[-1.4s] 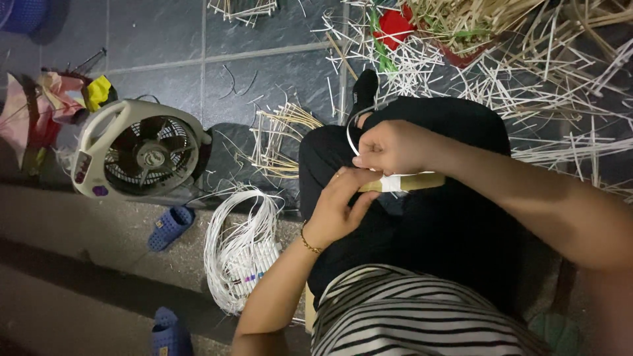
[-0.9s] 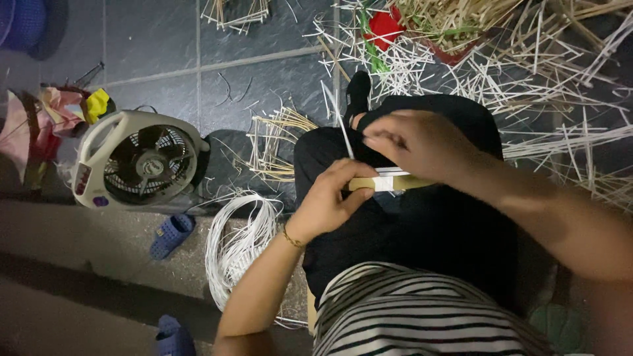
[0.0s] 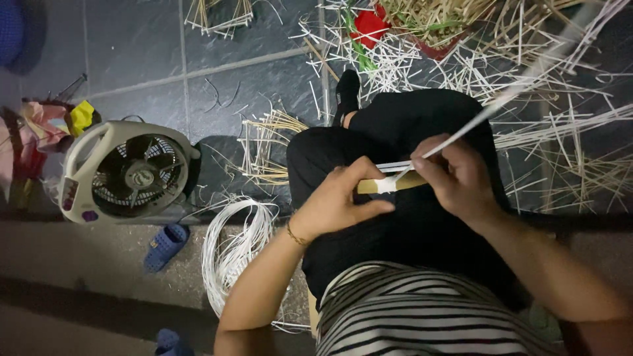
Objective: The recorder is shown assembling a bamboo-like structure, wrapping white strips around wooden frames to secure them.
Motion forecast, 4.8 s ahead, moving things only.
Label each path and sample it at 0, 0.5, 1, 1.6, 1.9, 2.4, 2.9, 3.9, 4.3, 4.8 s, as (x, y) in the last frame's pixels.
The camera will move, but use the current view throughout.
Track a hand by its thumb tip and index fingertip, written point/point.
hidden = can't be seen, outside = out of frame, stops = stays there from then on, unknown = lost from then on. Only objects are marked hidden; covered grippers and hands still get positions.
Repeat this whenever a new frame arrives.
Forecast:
arched bamboo frame with white crossbars: (390, 183) (388, 185) (389, 179) (398, 176) (396, 174) (376, 181) (375, 183) (376, 176) (381, 169) (375, 170)
white wrapping strip: (494, 104) (401, 120) (387, 214) (403, 134) (441, 122) (404, 144) (386, 145) (355, 127) (398, 231) (452, 91)
left hand: (388, 207)/(388, 186) (382, 198)/(386, 170) (377, 191)/(380, 180) (388, 188)/(386, 169) (380, 183)/(377, 168) (390, 192)/(366, 173) (387, 191)/(365, 173) (376, 164)/(358, 144) (362, 153)/(358, 144) (379, 190)/(365, 176)
right hand: (419, 162)/(418, 159) (391, 163)/(390, 171) (394, 211)/(388, 207) (415, 99)/(413, 105) (457, 54)/(462, 35) (376, 165)/(375, 156) (373, 170)/(373, 156) (386, 196)/(379, 192) (423, 186)/(418, 172) (395, 169)/(393, 166)

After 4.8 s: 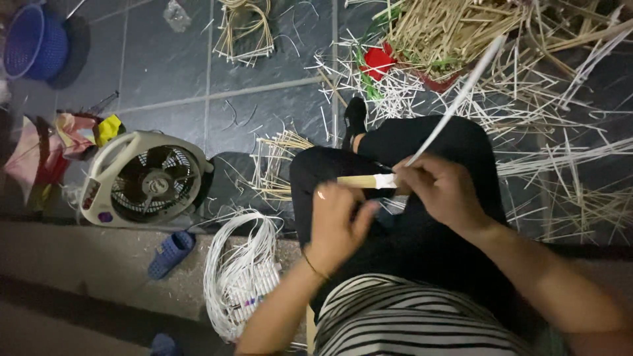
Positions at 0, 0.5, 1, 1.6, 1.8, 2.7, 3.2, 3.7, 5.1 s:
arched bamboo frame with white crossbars: (378, 182) (400, 193) (417, 215) (420, 177) (442, 193) (431, 204) (466, 211) (466, 208) (374, 183)
white wrapping strip: (450, 111) (464, 211) (486, 256) (320, 77) (377, 96) (389, 188) (398, 185) (392, 177) (409, 172)
left hand: (382, 199)/(369, 185) (374, 180)/(386, 168) (395, 216)/(397, 199) (336, 142)/(337, 135) (360, 169)/(363, 163) (364, 181)/(368, 177) (381, 184)/(387, 181) (384, 180)/(391, 179) (379, 186)/(391, 184)
right hand: (397, 181)/(396, 179) (414, 193)/(411, 178) (441, 252)/(432, 248) (480, 179)/(483, 182) (378, 170)/(366, 153) (421, 214)/(406, 206) (395, 197)/(393, 186) (396, 188)/(393, 179) (410, 205)/(407, 195)

